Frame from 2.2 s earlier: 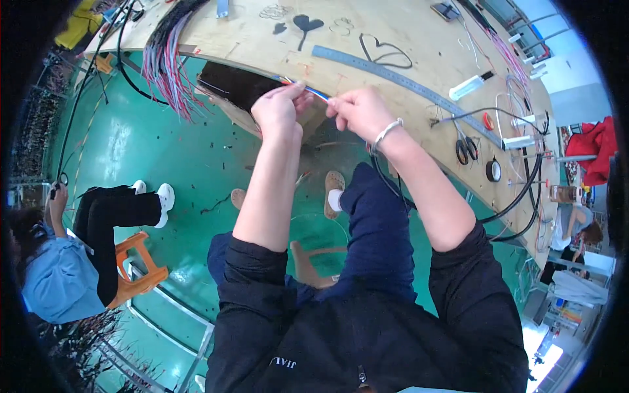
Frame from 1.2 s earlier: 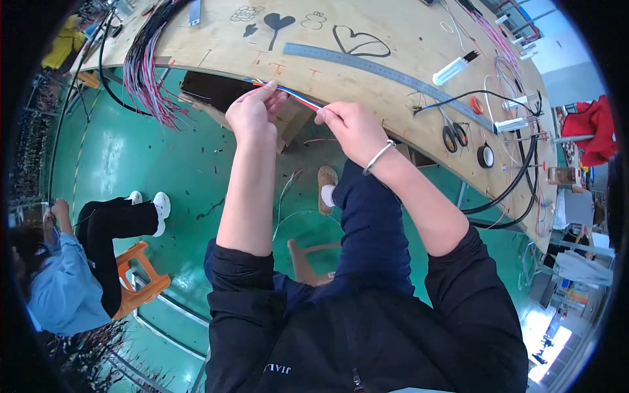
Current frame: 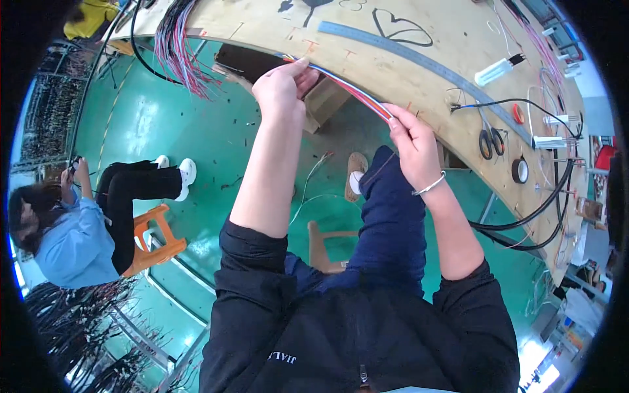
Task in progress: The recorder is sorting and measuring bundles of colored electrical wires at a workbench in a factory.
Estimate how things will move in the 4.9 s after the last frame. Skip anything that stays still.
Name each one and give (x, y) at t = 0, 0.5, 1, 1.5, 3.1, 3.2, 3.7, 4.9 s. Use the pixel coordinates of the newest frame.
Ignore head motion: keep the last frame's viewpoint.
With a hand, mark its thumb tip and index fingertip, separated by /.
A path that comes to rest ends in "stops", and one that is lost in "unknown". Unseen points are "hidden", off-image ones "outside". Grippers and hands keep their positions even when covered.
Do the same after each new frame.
black cable with multicolored wire ends: (358, 94) (364, 86) (327, 89) (344, 102) (362, 99) (360, 97) (359, 101) (343, 115)
left hand: (302, 62)/(300, 62) (317, 56)/(311, 63) (280, 69)/(280, 67) (274, 64)/(274, 65) (292, 62)/(291, 62) (292, 62)/(290, 63) (294, 61)/(291, 62) (281, 71)/(281, 68)
right hand: (391, 120)/(382, 110) (401, 111)/(396, 100) (365, 121)/(360, 114) (379, 131)/(377, 126) (401, 128)/(395, 118) (400, 123)/(395, 117) (398, 129)/(401, 136) (383, 142)/(387, 144)

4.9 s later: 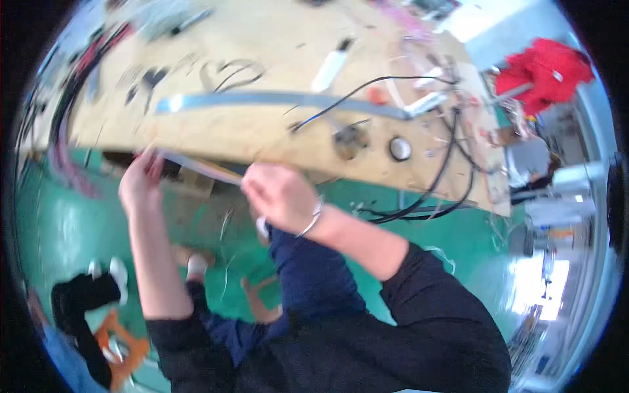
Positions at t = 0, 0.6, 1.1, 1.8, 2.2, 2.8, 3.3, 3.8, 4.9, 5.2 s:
black cable with multicolored wire ends: (211, 171) (224, 160) (221, 163) (225, 155) (228, 151) (231, 148) (234, 145) stops
right hand: (250, 185)/(254, 185) (261, 173)/(261, 171) (270, 178)/(257, 173) (267, 175)/(267, 170) (270, 167)/(272, 162) (276, 165)/(276, 158) (279, 161)/(280, 155) (280, 156)/(284, 150) (281, 152)/(282, 148) (280, 151)/(279, 147)

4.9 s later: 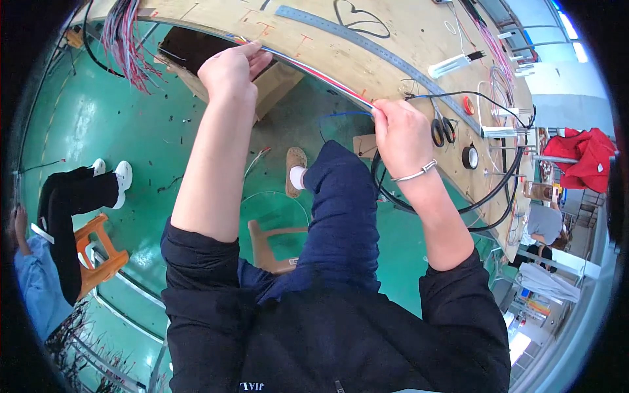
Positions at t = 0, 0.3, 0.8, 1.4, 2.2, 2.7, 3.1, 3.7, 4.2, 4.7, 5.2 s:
black cable with multicolored wire ends: (332, 83) (332, 81) (336, 108) (370, 270) (369, 287) (316, 264) (286, 270) (314, 307) (322, 311) (323, 313) (333, 310)
black electrical tape roll: (470, 157) (470, 157) (470, 157) (470, 157) (470, 157) (411, 247) (336, 325) (297, 309) (319, 319) (329, 328) (335, 333)
left hand: (255, 44)/(253, 45) (253, 43)/(251, 44) (272, 78)/(260, 70) (367, 279)/(362, 266) (368, 295)/(358, 293) (309, 273)/(304, 279) (280, 285)/(279, 290) (306, 325)/(302, 328) (315, 328)/(311, 331) (315, 329)/(314, 334) (321, 323)/(324, 321)
right hand: (377, 111)/(378, 107) (376, 109)/(376, 105) (383, 135)/(381, 131) (379, 270)/(372, 263) (377, 295)/(372, 288) (454, 136)/(462, 136) (351, 318)/(325, 300) (305, 322)/(285, 298) (334, 328)/(303, 306) (346, 334)/(311, 315) (343, 332)/(323, 318)

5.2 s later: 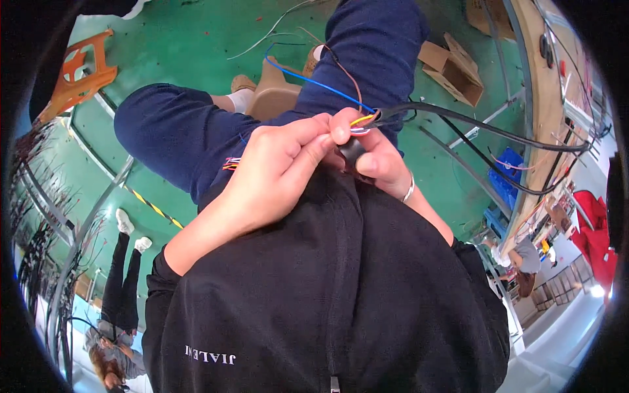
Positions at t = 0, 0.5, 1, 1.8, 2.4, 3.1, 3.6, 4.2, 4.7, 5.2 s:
black cable with multicolored wire ends: (362, 124) (366, 125) (353, 120) (358, 115) (353, 106) (343, 105) (345, 82) (278, 77) (244, 78) (257, 98)
black electrical tape roll: (354, 157) (356, 162) (318, 113) (348, 132) (346, 149) (348, 143) (320, 79) hidden hidden hidden
left hand: (331, 138)/(331, 145) (337, 139)/(333, 139) (319, 156)/(317, 147) (322, 127)/(319, 156) (324, 116)/(317, 119) (309, 127)/(314, 112) (316, 97)/(317, 111) (345, 68)/(341, 78) (332, 83)/(321, 79) (345, 114)/(333, 107)
right hand: (364, 167)/(336, 133) (349, 157)/(343, 137) (383, 144)/(325, 134) (367, 136)/(328, 102) (327, 154)/(331, 114) (370, 137)/(333, 129) (340, 128)/(326, 126) (363, 64)/(339, 59) (357, 50)/(339, 51) (353, 110)/(343, 95)

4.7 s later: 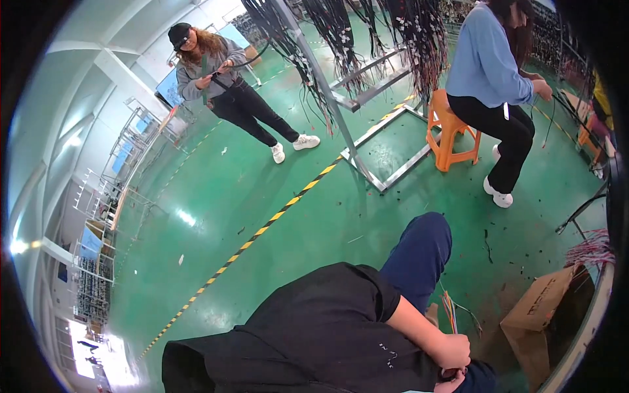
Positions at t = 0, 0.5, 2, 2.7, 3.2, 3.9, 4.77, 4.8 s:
black cable with multicolored wire ends: (449, 314) (445, 331) (454, 345) (452, 312) (441, 308) (481, 334) (533, 371) (534, 373)
left hand: (452, 368)/(453, 362) (440, 379)/(441, 372) (449, 325)/(461, 321) (452, 293)/(464, 280) (440, 280)/(445, 279) (497, 314)/(502, 313) (564, 312)/(565, 314) (568, 312)/(568, 315)
right hand: (461, 372)/(460, 363) (436, 382)/(443, 374) (449, 366)/(456, 354) (449, 340)/(440, 339) (438, 331)/(436, 321) (469, 353)/(462, 343) outside outside

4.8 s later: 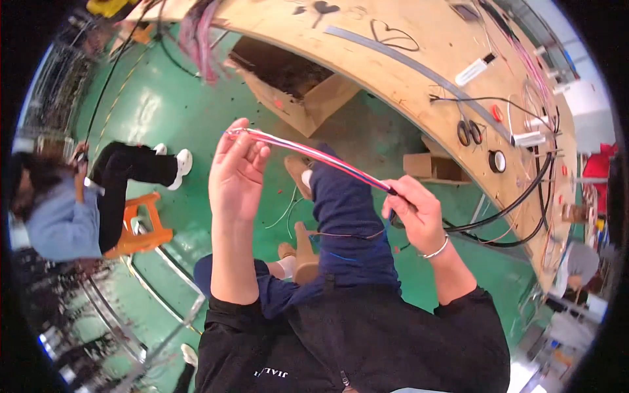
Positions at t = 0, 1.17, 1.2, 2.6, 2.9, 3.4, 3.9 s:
black cable with multicolored wire ends: (336, 164) (411, 159) (411, 162) (281, 263) (281, 275) (276, 291) (271, 304)
long steel ruler: (429, 73) (460, 33) (464, 35) (279, 311) stops
left hand: (236, 134)/(245, 124) outside outside (240, 310)/(225, 304) (221, 279)/(216, 268) (222, 305)/(223, 302) (222, 339)/(221, 336)
right hand: (392, 200)/(384, 185) (432, 188)/(425, 181) (431, 188)/(424, 181) (314, 259)/(310, 257) (311, 265)/(306, 263) (318, 271)/(312, 267) (314, 286)/(306, 284)

